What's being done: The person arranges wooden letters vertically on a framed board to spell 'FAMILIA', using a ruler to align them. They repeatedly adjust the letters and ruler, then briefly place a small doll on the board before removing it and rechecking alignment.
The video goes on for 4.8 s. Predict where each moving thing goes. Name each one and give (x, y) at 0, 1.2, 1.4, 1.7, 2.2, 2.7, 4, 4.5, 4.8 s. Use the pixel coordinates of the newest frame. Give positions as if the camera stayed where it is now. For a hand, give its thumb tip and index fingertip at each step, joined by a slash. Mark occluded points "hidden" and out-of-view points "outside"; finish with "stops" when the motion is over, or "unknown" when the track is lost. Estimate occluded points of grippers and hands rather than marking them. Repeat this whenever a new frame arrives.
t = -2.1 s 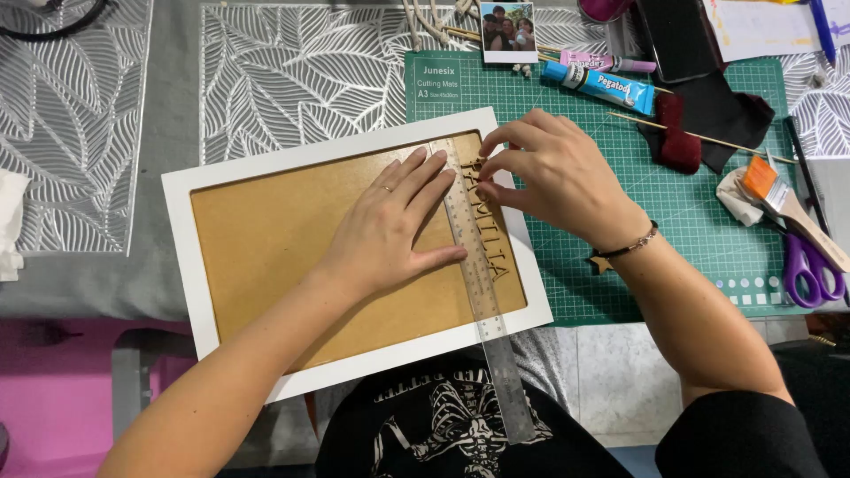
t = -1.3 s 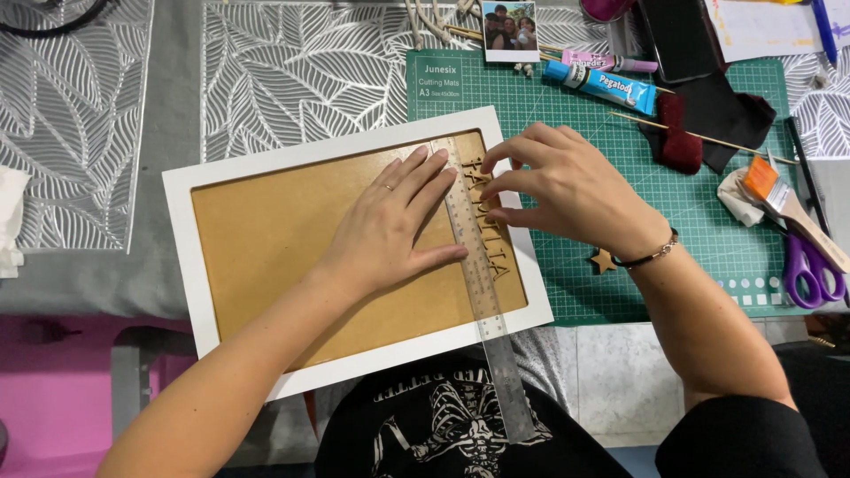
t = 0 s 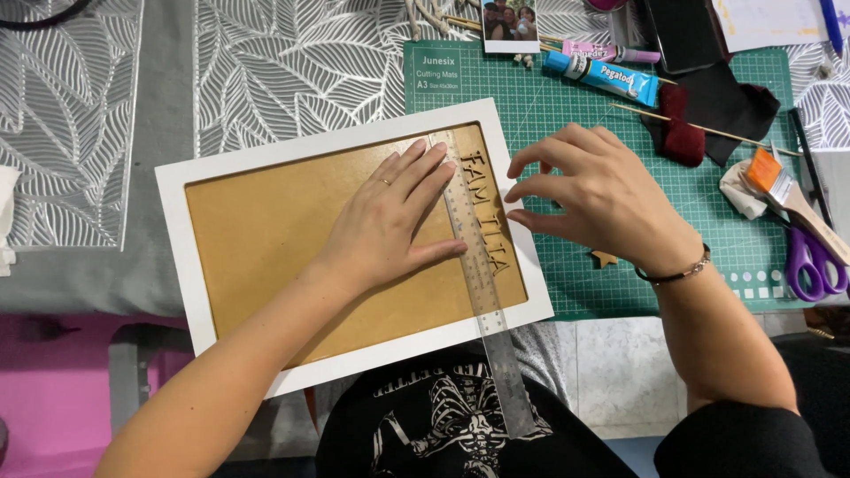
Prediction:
right hand: (511, 214)/(517, 199) (486, 220)/(490, 211) (486, 214)/(495, 205) (485, 213)/(495, 206) (501, 210)/(513, 200) (491, 235)/(497, 224) (501, 252)/(509, 244) (494, 251)/(505, 243) (494, 247)/(507, 235)

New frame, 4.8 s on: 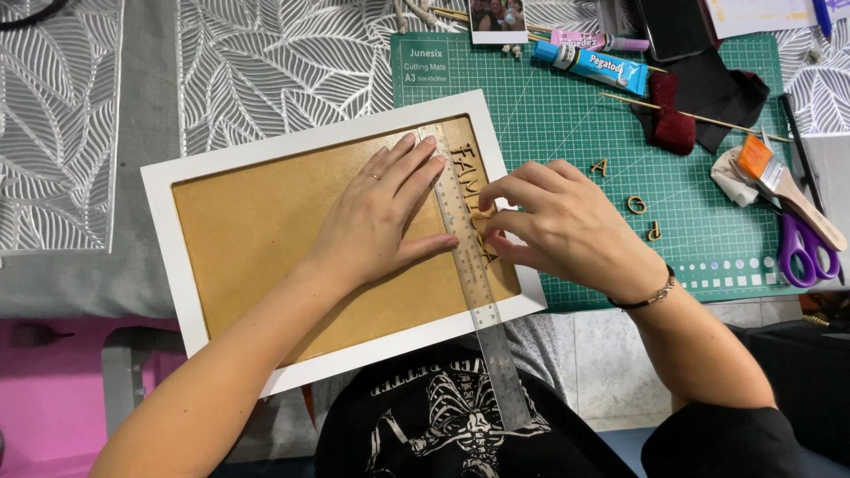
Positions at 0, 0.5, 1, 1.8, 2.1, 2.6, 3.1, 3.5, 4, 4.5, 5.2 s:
clear plastic ruler: (473, 276) (474, 276) (474, 276) (475, 277) (474, 277) (475, 277) (475, 286) (434, 276) (388, 241) (357, 225) (359, 182)
left hand: (458, 241)/(442, 160) (458, 241)/(442, 160) (459, 241)/(442, 158) (459, 242)/(442, 158) (459, 242)/(442, 158) (461, 242)/(442, 156) (461, 242)/(446, 159) (457, 319)/(439, 291) (414, 278)/(364, 259) (398, 271)/(350, 232) (432, 232)/(397, 196)
right hand: (485, 241)/(497, 228) (482, 240)/(491, 228) (495, 266)/(502, 252) (495, 254)/(505, 246) (493, 253)/(506, 248) (547, 306)/(556, 292) (494, 402)/(497, 401) (472, 428)/(489, 426) (552, 336)/(553, 321) (581, 268)/(564, 239) (498, 343)/(502, 317)

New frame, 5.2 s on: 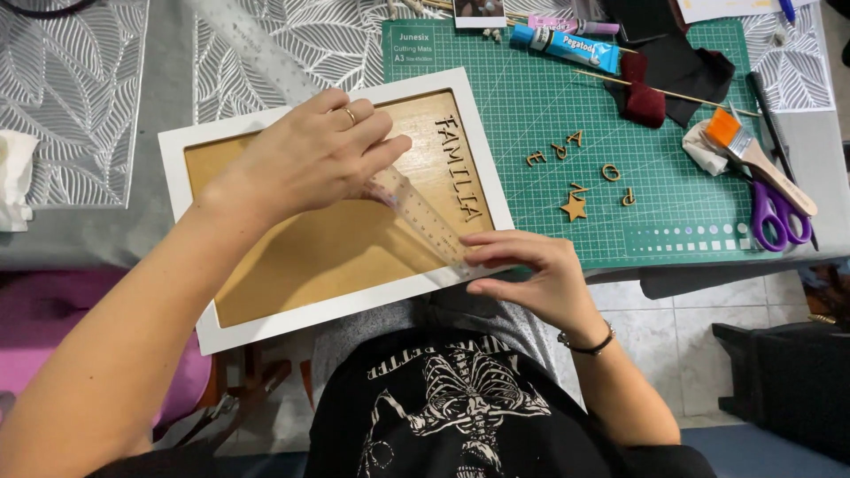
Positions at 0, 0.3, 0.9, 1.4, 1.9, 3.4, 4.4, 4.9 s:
clear plastic ruler: (339, 133) (399, 112) (398, 115) (407, 126) (412, 132) (416, 131) (420, 130) (422, 127)
left hand: (406, 183)/(375, 150) (387, 128)/(396, 39) (421, 164)/(419, 168) (428, 175)/(424, 183) (433, 175)/(428, 184) (443, 183)/(413, 197) stops
right hand: (466, 285)/(470, 260) (483, 249)/(482, 227) (518, 233)/(516, 218) (520, 259)/(512, 256) (508, 251)/(506, 251) (487, 261)/(491, 251) (470, 270)/(470, 248) (470, 270)/(470, 250)

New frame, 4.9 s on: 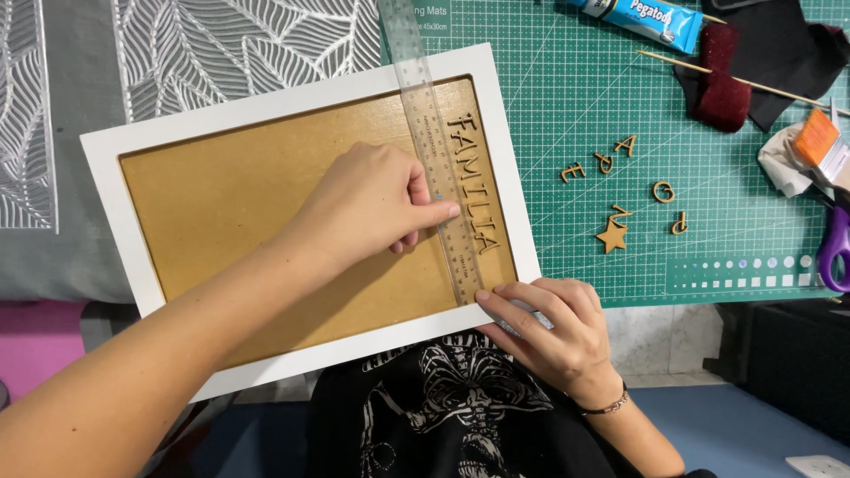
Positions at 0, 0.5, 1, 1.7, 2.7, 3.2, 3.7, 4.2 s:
left hand: (460, 211)/(419, 235) (446, 203)/(409, 173) (468, 284)/(458, 169) (466, 301)/(461, 214) (466, 307)/(463, 220) (465, 300)/(461, 211) stops
right hand: (481, 318)/(483, 297) (481, 316)/(484, 295) (481, 316)/(483, 293) (484, 315)/(484, 294) (489, 322)/(500, 293) (486, 309)/(495, 282) stops

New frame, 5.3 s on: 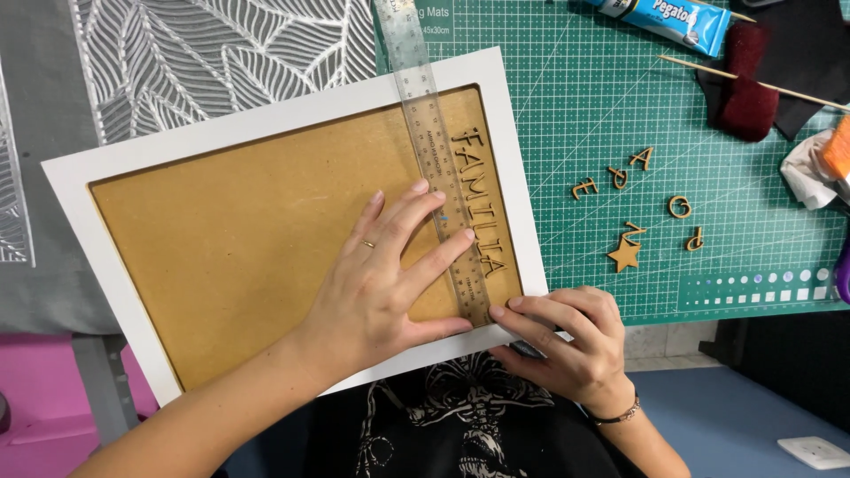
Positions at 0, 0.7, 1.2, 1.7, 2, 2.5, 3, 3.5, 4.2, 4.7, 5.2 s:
wooden letter A: (493, 267) (493, 267) (493, 267) (493, 267) (493, 267) (493, 267) (492, 272) (492, 271) (492, 279) (493, 283) (494, 289)
right hand: (492, 341)/(497, 312) (491, 342)/(498, 314) (494, 346)/(498, 316) (493, 346)/(499, 318) (492, 346)/(497, 318) (510, 350)/(525, 314) (504, 289)/(509, 271) (501, 278)/(506, 271) (501, 281)/(509, 285) (500, 283)/(507, 288) (515, 269)/(526, 263)

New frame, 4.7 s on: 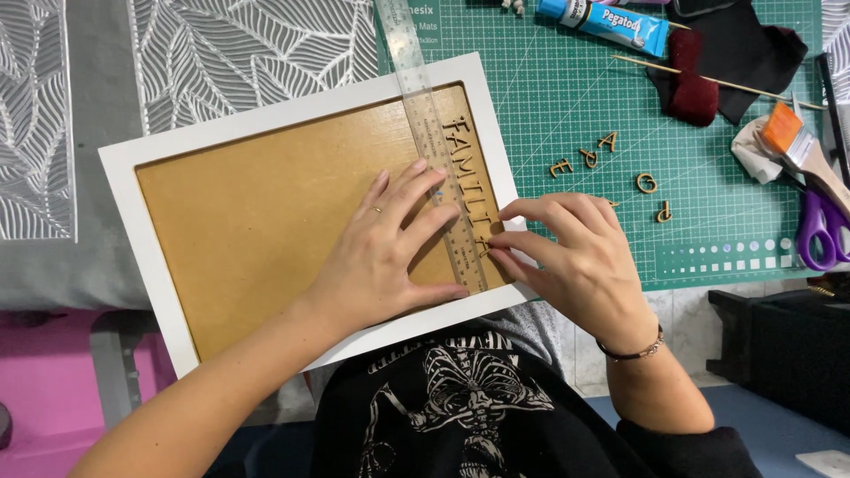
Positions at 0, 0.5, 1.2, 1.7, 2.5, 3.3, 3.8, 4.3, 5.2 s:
right hand: (491, 242)/(497, 242) (503, 225)/(511, 216) (481, 218)/(487, 219) (480, 225)/(491, 224) (473, 200)/(481, 194) (475, 205)/(484, 202) (486, 206)/(498, 205) (493, 245)/(500, 242) (488, 236)/(501, 238)

